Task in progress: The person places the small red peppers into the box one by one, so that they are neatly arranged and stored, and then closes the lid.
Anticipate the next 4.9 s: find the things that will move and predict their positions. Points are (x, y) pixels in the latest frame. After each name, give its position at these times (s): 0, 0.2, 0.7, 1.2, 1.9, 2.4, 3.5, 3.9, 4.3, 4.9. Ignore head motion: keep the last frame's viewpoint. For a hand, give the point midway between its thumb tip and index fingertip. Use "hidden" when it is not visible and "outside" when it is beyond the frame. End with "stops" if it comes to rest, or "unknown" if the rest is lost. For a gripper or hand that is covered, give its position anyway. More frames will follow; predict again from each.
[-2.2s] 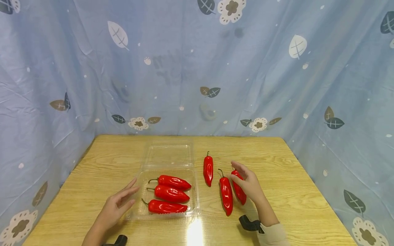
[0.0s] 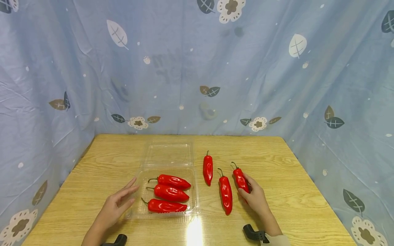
red pepper: (241, 182) (241, 181) (240, 179) (232, 178) (214, 181) (194, 181) (170, 198) stops
right hand: (243, 182) (243, 181) (241, 180) (233, 178) (216, 181) (195, 182) (170, 199) stops

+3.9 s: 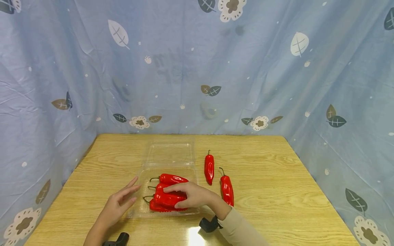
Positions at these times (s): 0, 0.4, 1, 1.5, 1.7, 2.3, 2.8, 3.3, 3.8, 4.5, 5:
right hand: (169, 201) (169, 202) (169, 199) (169, 199) (169, 199) (169, 193) (186, 181) (214, 180) (232, 185) (230, 190) (228, 190)

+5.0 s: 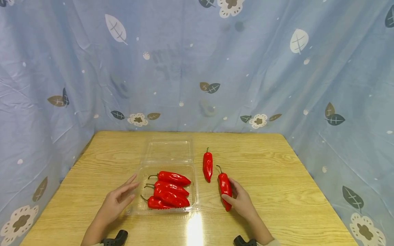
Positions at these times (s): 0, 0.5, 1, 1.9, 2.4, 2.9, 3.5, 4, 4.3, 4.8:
red pepper: (225, 190) (225, 189) (226, 189) (229, 186) (232, 181) (214, 176) (196, 167) (178, 169) (176, 174) (175, 181)
right hand: (227, 187) (226, 188) (226, 187) (229, 184) (233, 180) (215, 174) (196, 166) (178, 169) (176, 174) (175, 180)

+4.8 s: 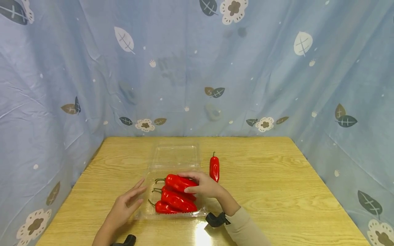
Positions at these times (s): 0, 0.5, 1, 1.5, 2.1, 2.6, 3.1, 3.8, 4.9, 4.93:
right hand: (181, 184) (181, 187) (181, 186) (181, 187) (179, 186) (179, 184) (185, 176) (218, 164) (215, 168) (216, 168)

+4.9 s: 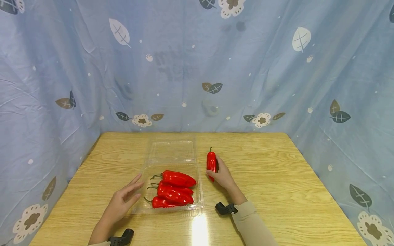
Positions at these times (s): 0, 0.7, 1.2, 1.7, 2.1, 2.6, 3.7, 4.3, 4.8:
red pepper: (212, 165) (213, 164) (212, 161) (210, 159) (206, 159) (194, 161) (178, 166) stops
right hand: (213, 163) (215, 163) (214, 160) (212, 158) (208, 159) (195, 161) (180, 166) (179, 167) (178, 169)

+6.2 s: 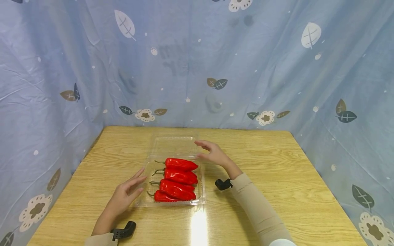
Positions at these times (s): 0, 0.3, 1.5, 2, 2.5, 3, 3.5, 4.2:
clear plastic box lid: (175, 146) (175, 146) (175, 146) (175, 144) (175, 139) (174, 136) (172, 135) (173, 139)
right hand: (196, 149) (201, 145) (200, 144) (200, 143) (201, 140) (201, 138) (201, 139) (203, 145)

